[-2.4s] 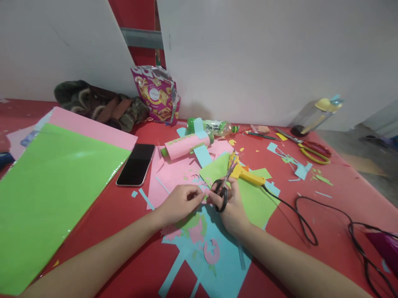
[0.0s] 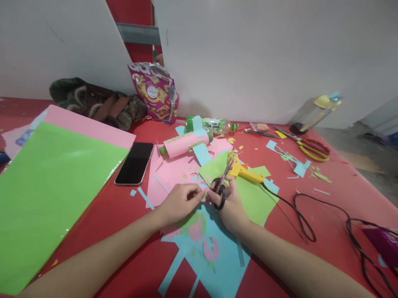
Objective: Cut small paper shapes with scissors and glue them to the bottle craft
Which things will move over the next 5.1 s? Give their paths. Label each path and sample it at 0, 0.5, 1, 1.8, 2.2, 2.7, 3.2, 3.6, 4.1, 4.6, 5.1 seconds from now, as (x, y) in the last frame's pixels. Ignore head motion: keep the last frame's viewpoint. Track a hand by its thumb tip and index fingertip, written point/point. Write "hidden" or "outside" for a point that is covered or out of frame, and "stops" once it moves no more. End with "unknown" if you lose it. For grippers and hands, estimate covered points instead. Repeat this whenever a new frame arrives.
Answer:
black-handled scissors: (221, 183) (221, 182) (221, 182) (219, 182) (211, 202) (227, 209) (237, 210) (229, 210) stops
tiny pink and green paper piece: (205, 193) (205, 193) (205, 192) (202, 183) (193, 175) (208, 182) (217, 184) (213, 186) (213, 188) (210, 187) (207, 189)
left hand: (205, 192)/(196, 205) (205, 192)/(198, 205) (204, 190)/(198, 202) (201, 185)/(196, 196) (190, 174)/(187, 186) (207, 182)/(198, 198) (215, 185)/(205, 202) (212, 187)/(203, 203) (213, 189)/(203, 206) (209, 190)/(200, 206) (207, 191)/(197, 205)
right hand: (208, 191)/(220, 181) (208, 190)/(220, 180) (207, 190)/(219, 181) (207, 191)/(217, 181) (210, 211)/(207, 198) (234, 228)/(219, 211) (247, 231)/(230, 214) (238, 230)/(220, 212) (240, 232)/(218, 214) (237, 231)/(225, 213) (234, 230)/(224, 212)

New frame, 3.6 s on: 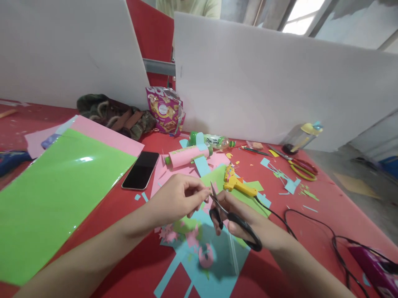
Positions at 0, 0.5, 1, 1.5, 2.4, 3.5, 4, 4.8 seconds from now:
black-handled scissors: (223, 211) (223, 211) (221, 211) (221, 213) (225, 199) (229, 193) (216, 207) (217, 206)
tiny pink and green paper piece: (211, 192) (211, 193) (209, 193) (206, 194) (212, 211) (215, 200) (203, 181) (208, 186)
left hand: (210, 192)/(202, 206) (211, 194)/(202, 208) (208, 195)/(200, 208) (206, 197)/(197, 208) (210, 216)/(198, 228) (212, 201)/(206, 212) (202, 181)/(197, 191) (206, 188)/(199, 200)
right hand: (229, 225)/(216, 214) (230, 225)/(214, 215) (228, 225)/(220, 216) (226, 225)/(219, 215) (210, 218)/(222, 195) (217, 200)/(228, 187) (211, 214)/(215, 205) (218, 215)/(217, 205)

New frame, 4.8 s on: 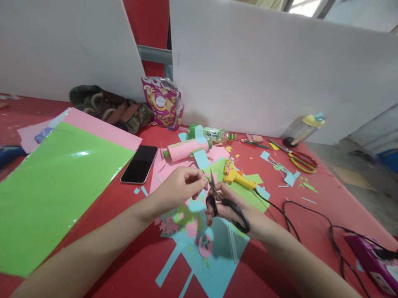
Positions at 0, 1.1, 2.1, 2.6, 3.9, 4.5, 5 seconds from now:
black-handled scissors: (217, 199) (216, 197) (216, 199) (216, 197) (234, 186) (229, 189) (224, 190)
tiny pink and green paper piece: (208, 179) (207, 179) (206, 178) (208, 179) (216, 191) (217, 195) (213, 181)
left hand: (206, 181)/(198, 192) (206, 182)/(200, 191) (206, 182)/(200, 192) (208, 182)/(204, 195) (214, 195)/(207, 207) (218, 197)/(209, 208) (209, 183)/(200, 194)
right hand: (218, 207)/(216, 197) (217, 207)/(216, 199) (216, 208)/(216, 199) (217, 206)/(214, 196) (218, 192)/(230, 178) (212, 202)/(227, 183) (212, 197)/(220, 185)

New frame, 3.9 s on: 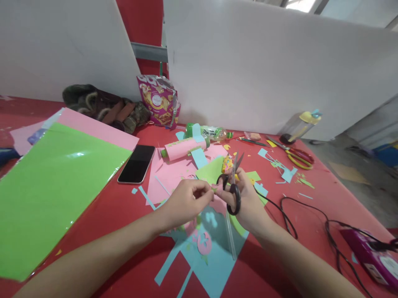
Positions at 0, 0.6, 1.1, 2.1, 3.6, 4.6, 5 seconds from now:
black-handled scissors: (231, 183) (226, 187) (221, 188) (215, 195) (214, 193) (213, 195) (212, 196)
tiny pink and green paper piece: (213, 189) (214, 193) (210, 179) (205, 178) stops
left hand: (212, 193)/(205, 205) (215, 195)/(207, 206) (206, 181)/(198, 192) (206, 179)/(198, 191) (207, 179)/(200, 193) stops
right hand: (215, 189)/(227, 176) (209, 200)/(224, 180) (209, 194)/(217, 182) (212, 206)/(214, 192) (213, 203)/(215, 195) (209, 204)/(213, 195) (206, 204)/(213, 195)

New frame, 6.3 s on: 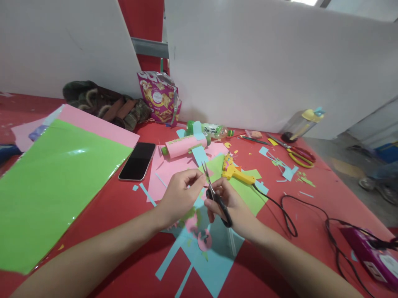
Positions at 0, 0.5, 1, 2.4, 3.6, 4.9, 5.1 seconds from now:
black-handled scissors: (212, 192) (218, 185) (226, 184) (228, 182) (226, 183) (213, 192) (213, 192)
tiny pink and green paper piece: (205, 177) (206, 180) (213, 194) (214, 189) (213, 187) (205, 172) (205, 173)
left hand: (205, 177)/(201, 190) (207, 179)/(198, 190) (209, 198)/(199, 206) (212, 191)/(206, 200) (212, 186)/(208, 195) (205, 175)/(199, 185) (204, 174)/(199, 185)
right hand: (199, 203)/(213, 191) (210, 192)/(218, 184) (210, 197)/(224, 177) (214, 189)/(228, 173) (212, 190)/(227, 175) (214, 201)/(211, 191) (214, 201)/(212, 191)

